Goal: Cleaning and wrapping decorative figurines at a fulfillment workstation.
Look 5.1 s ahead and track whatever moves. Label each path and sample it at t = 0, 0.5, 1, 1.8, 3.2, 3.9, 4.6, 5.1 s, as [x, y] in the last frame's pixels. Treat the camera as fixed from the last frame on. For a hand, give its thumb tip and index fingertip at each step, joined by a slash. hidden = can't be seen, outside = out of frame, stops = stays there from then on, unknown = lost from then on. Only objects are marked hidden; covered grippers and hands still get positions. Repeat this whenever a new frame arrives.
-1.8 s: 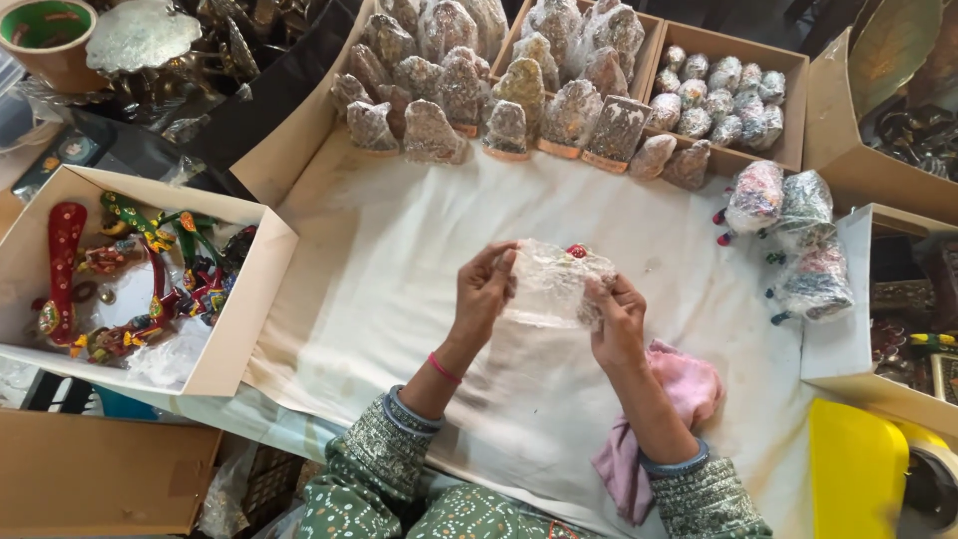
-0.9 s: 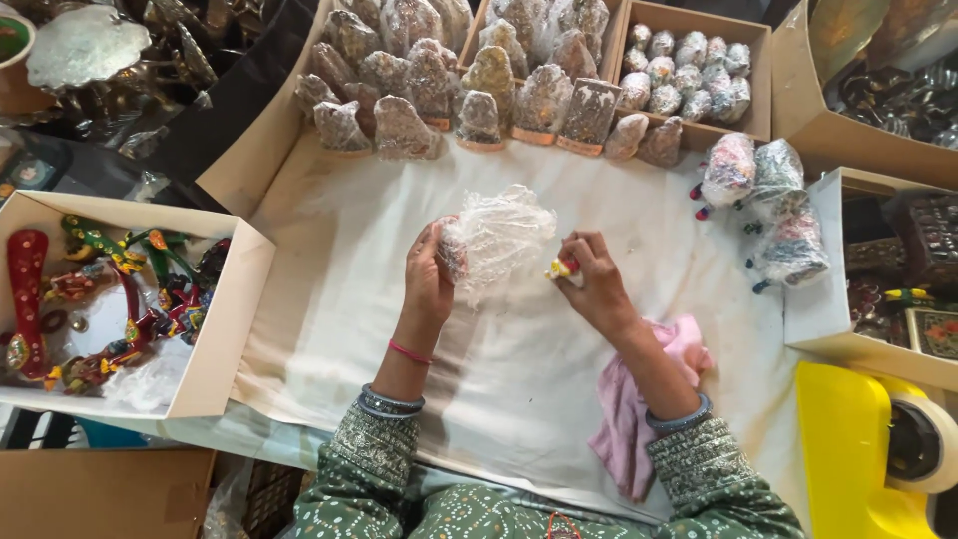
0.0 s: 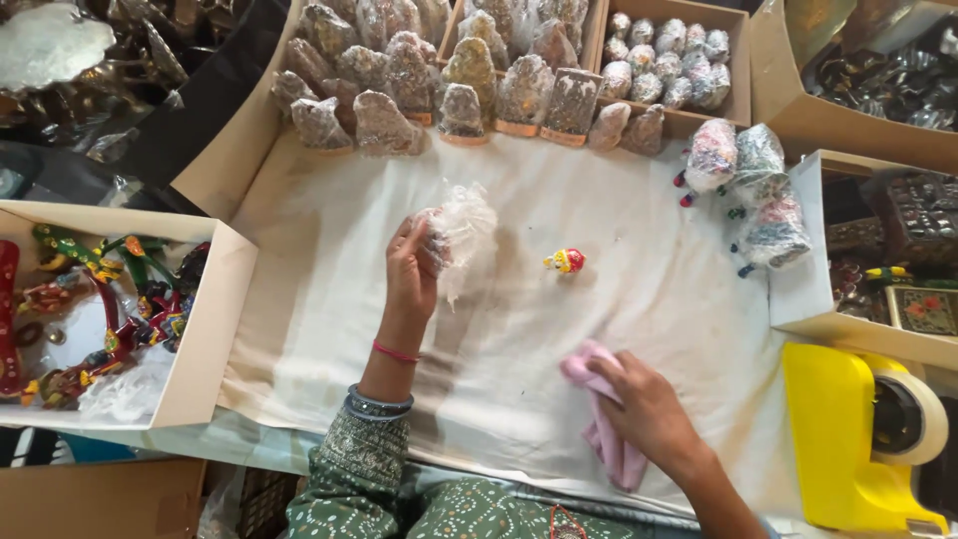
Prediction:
small red and yellow figurine: [566, 262] [565, 264] [567, 259] [569, 258] [573, 259] [557, 257] [543, 251] [552, 251]
clear plastic wrap sheet: [463, 237] [509, 220] [578, 253] [588, 260] [571, 270] [575, 257] [575, 252] [567, 258]
pink cleaning cloth: [608, 407] [430, 357] stops
left hand: [418, 220]/[431, 210] [465, 209]/[485, 197] [536, 231]/[547, 218] [554, 276]/[561, 234] [559, 263]/[578, 249] [571, 267]/[554, 249] [558, 257]/[554, 248] [550, 251]/[558, 240]
right hand: [593, 395]/[582, 358] [576, 292]/[571, 275] [623, 248]/[622, 245] [618, 252]/[632, 229] [600, 273]/[579, 255] [600, 255]/[603, 249] [620, 261]/[628, 233] [591, 264]/[591, 251]

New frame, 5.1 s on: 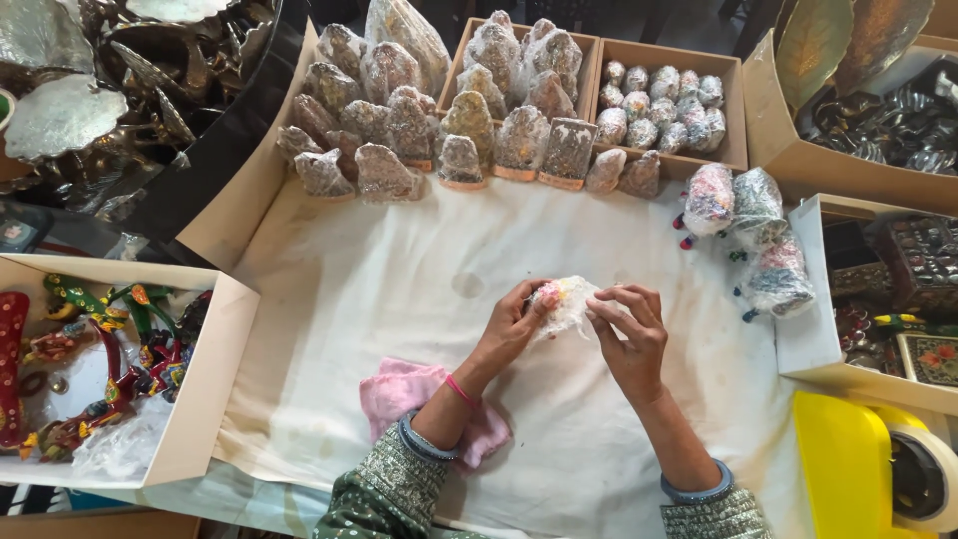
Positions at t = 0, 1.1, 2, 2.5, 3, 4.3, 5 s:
small red and yellow figurine: [552, 296] [555, 279] [574, 286] [570, 290] [570, 292] [561, 306] hidden
clear plastic wrap sheet: [567, 304] [552, 285] [569, 289] [560, 290] [561, 290] [575, 323] [510, 318]
left hand: [551, 298]/[559, 286] [547, 311]/[547, 305] [554, 321]/[549, 330] [568, 303]/[551, 311] [543, 309]/[531, 309] [574, 309]/[569, 293] [572, 331]/[585, 320]
right hand: [590, 311]/[590, 299] [592, 307]/[596, 305] [623, 292]/[621, 297] [587, 308]/[588, 302] [630, 289]/[625, 294] [595, 327]/[594, 322] [589, 336]/[593, 331]

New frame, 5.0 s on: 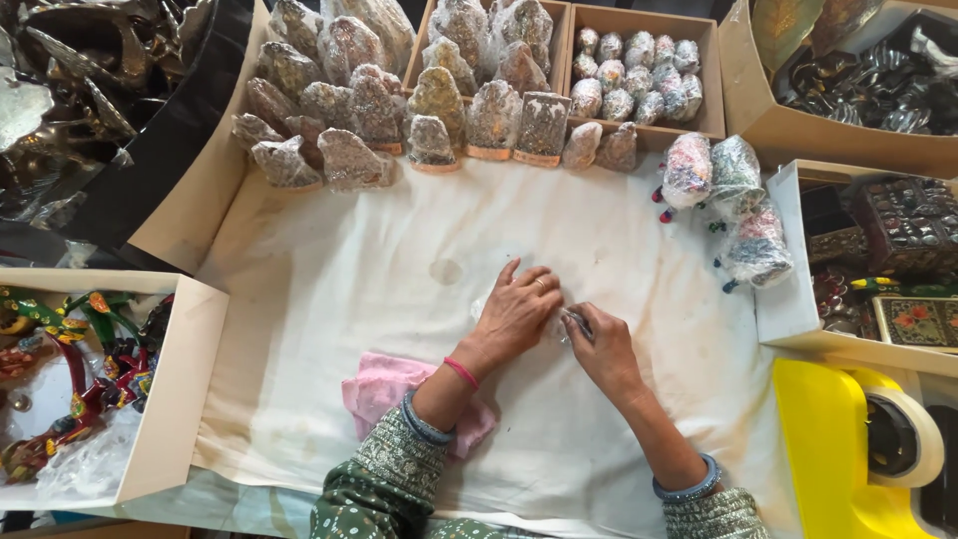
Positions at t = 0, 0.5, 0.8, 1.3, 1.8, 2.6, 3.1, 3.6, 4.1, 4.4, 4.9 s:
clear plastic wrap sheet: [485, 305] [481, 304] [484, 305] [488, 306] [490, 307] [488, 309] [497, 309] [555, 311] [560, 298] [560, 289] [565, 296]
thin clear plastic strip: hidden [559, 320] [559, 330] [567, 393] [568, 397] [605, 454] hidden hidden hidden hidden hidden
left hand: [549, 314]/[561, 302] [544, 301]/[553, 292] [547, 301]/[556, 291] [549, 302]/[557, 292] [550, 302]/[556, 289] [553, 302]/[558, 288] [566, 312]/[576, 277] [535, 295]/[534, 268] [539, 291]/[547, 262] [530, 278]/[547, 260] [553, 300]/[557, 275]
right hand: [566, 318]/[571, 312] [560, 334]/[565, 335] [559, 358]/[562, 356] [599, 451]/[603, 449] [590, 403]/[606, 367] [629, 454]/[631, 440] [667, 536]/[660, 519] [646, 477]/[647, 464] [586, 307]/[585, 258] [574, 315]/[580, 270] [582, 295]/[583, 287]

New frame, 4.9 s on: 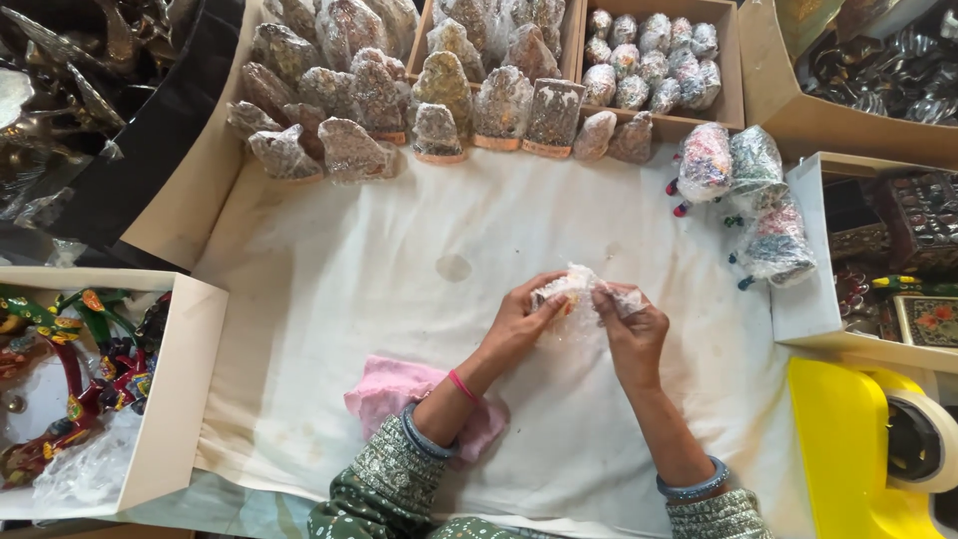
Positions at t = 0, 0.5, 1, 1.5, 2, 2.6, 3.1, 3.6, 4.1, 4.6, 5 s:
small red and yellow figurine: [564, 301] [562, 301] [577, 300] [569, 299] [569, 299] [565, 293] [556, 295] [558, 294] [553, 290] [547, 292] [545, 290]
clear plastic wrap sheet: [581, 296] [562, 306] [575, 313] [570, 305] [572, 305] [565, 299] [562, 311] [560, 304] [555, 296] [552, 303] [549, 294]
left hand: [568, 301]/[572, 274] [555, 289]/[549, 283] [563, 312]/[566, 308] [555, 310]/[567, 283] [564, 306]/[558, 292] [564, 305]/[567, 277] [563, 301]/[565, 280] [559, 300]/[560, 282] [556, 294]/[559, 277] [549, 285]/[548, 276] [547, 282]/[542, 275]
right hand: [598, 296]/[598, 288] [591, 319]/[580, 316] [583, 315]/[581, 302] [583, 305]/[591, 294] [578, 309]/[588, 292] [579, 311]/[572, 298] [580, 312]/[585, 285] [569, 315]/[568, 300] [571, 316]/[562, 301] [578, 321]/[576, 311] [564, 326]/[559, 313]

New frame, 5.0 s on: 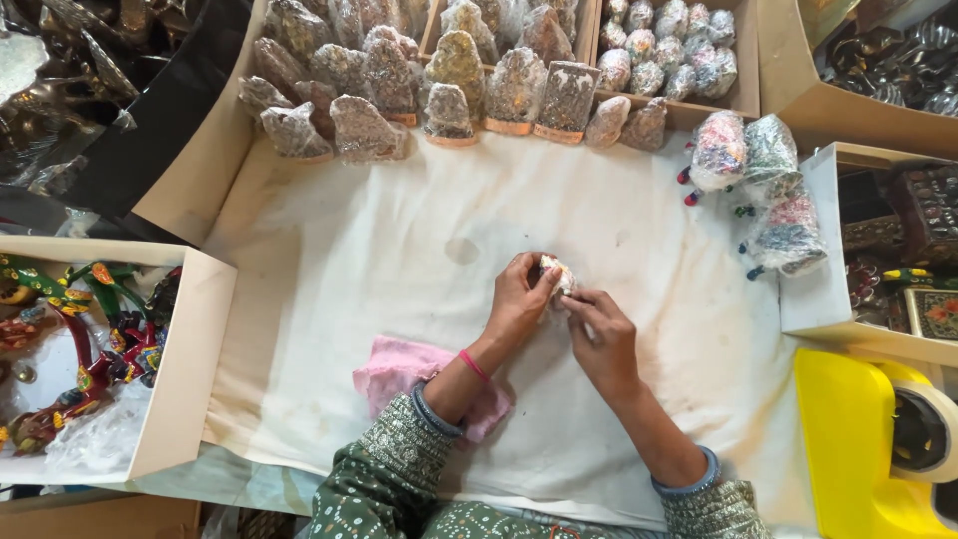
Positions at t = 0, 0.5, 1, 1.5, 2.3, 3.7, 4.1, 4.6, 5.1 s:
small red and yellow figurine: [552, 275] [556, 277] [574, 275] [577, 278] [576, 280] [579, 278] [586, 288] [584, 285] [582, 278]
clear plastic wrap sheet: [557, 280] [559, 283] [582, 283] [582, 289] [577, 281] [583, 280] [591, 293] [588, 293] [585, 285]
left hand: [555, 267]/[551, 260] [562, 270]/[555, 265] [567, 265]/[568, 261] [578, 284]/[584, 251] [575, 284]/[580, 252] [573, 275]/[579, 259] [572, 282]/[584, 266] [574, 283]/[587, 270] [589, 281]/[595, 259]
right hand: [571, 311]/[566, 298] [570, 295]/[570, 285] [595, 288]/[590, 274] [596, 286]/[596, 271] [583, 294]/[583, 285] [580, 310]/[576, 296] [614, 293]/[605, 288] [601, 290]/[596, 280] [603, 290]/[599, 282]

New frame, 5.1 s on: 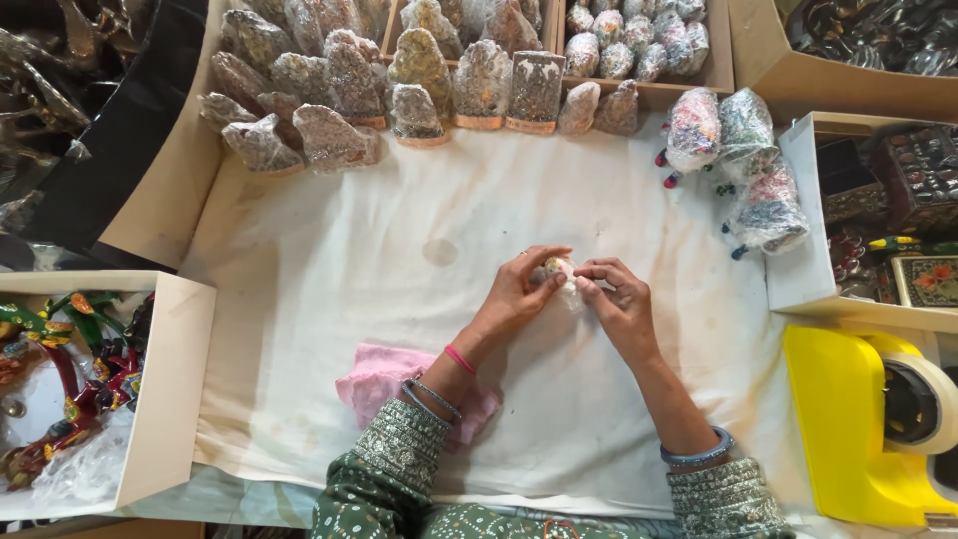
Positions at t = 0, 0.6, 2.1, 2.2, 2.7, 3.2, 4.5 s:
small red and yellow figurine: [560, 273] [557, 269] [562, 274] [563, 275] [546, 239] [538, 243] [548, 239]
clear plastic wrap sheet: [563, 279] [563, 272] [564, 276] [565, 275] [549, 239] [541, 243] [551, 239]
left hand: [566, 275]/[571, 252] [547, 257]/[554, 249] [556, 282]/[568, 262] [565, 286]/[574, 260] [553, 238]/[554, 220] [548, 246]/[550, 215] [550, 245]/[554, 215]
right hand: [581, 282]/[577, 275] [573, 290]/[582, 270] [573, 277]/[578, 271] [575, 275]/[578, 269] [567, 257]/[570, 238] [561, 257]/[560, 245] [571, 247]/[576, 239]

